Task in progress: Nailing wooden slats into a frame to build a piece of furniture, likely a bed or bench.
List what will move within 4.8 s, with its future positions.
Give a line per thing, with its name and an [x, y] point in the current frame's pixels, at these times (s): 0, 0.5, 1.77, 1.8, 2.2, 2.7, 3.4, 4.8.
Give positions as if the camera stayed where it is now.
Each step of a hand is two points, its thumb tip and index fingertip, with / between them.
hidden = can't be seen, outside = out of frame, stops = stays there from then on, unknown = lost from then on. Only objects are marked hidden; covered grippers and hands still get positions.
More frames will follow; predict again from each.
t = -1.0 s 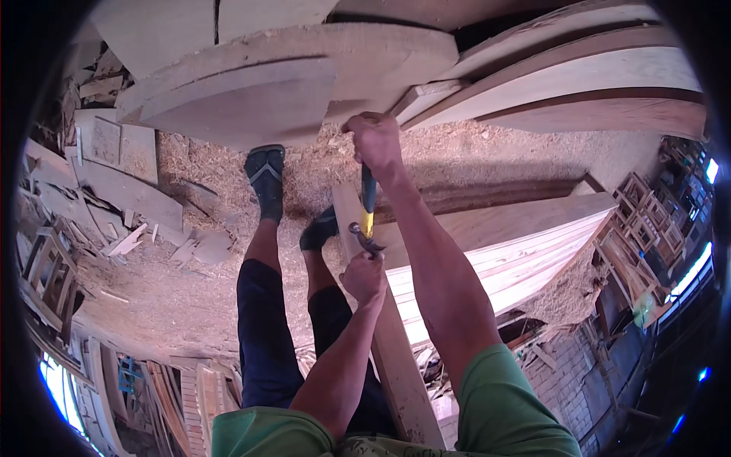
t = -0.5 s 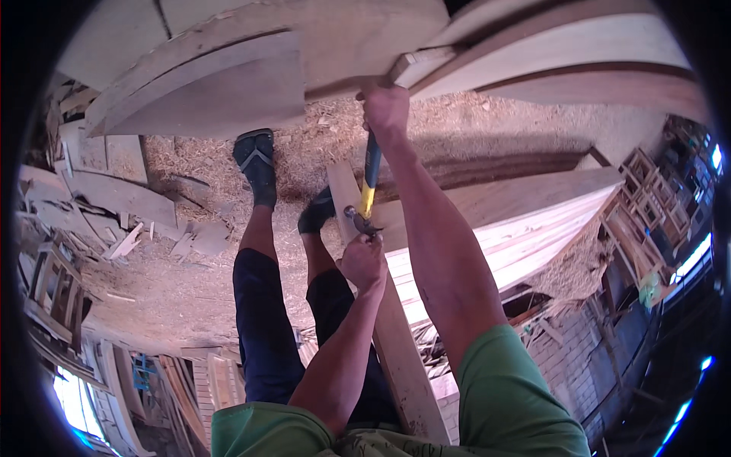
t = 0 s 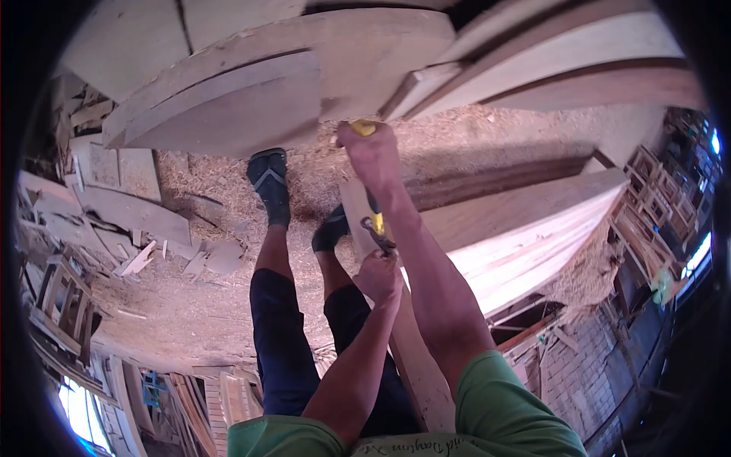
claw hammer with yellow and black handle: [375, 206] [361, 193] [371, 205] [373, 207] [355, 219] [374, 198] [402, 215] [376, 177]
left hand: [394, 249]/[390, 256] [391, 247]/[389, 256] [382, 230]/[379, 232] [383, 231]/[379, 232] [371, 233]/[371, 236] [402, 252]/[393, 258] [340, 251]/[348, 255] [352, 228]/[362, 215]
right hand: [347, 121]/[348, 131] [334, 116]/[337, 125] [333, 128]/[341, 138] [334, 131]/[341, 141] [293, 142]/[303, 146] [342, 114]/[343, 126] [432, 205]/[422, 207] [355, 106]/[361, 112]

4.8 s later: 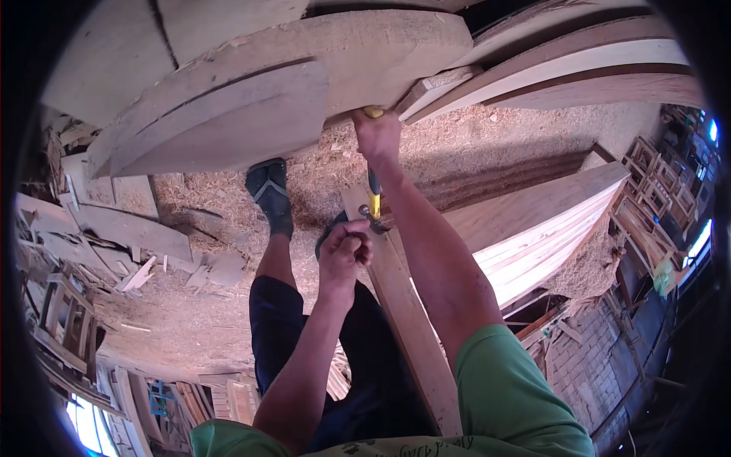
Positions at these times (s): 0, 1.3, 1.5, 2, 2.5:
claw hammer with yellow and black handle: [375, 185] [379, 186] [378, 187] [396, 209] [315, 251]
left hand: [353, 241]/[363, 227] [377, 249]/[358, 255] [389, 240]/[375, 238] [379, 242]/[366, 226] [362, 229]/[346, 222]
right hand: [350, 113]/[356, 118] [367, 109]/[370, 122] [365, 110]/[370, 123] [426, 148]/[422, 158] [253, 303]/[251, 284]

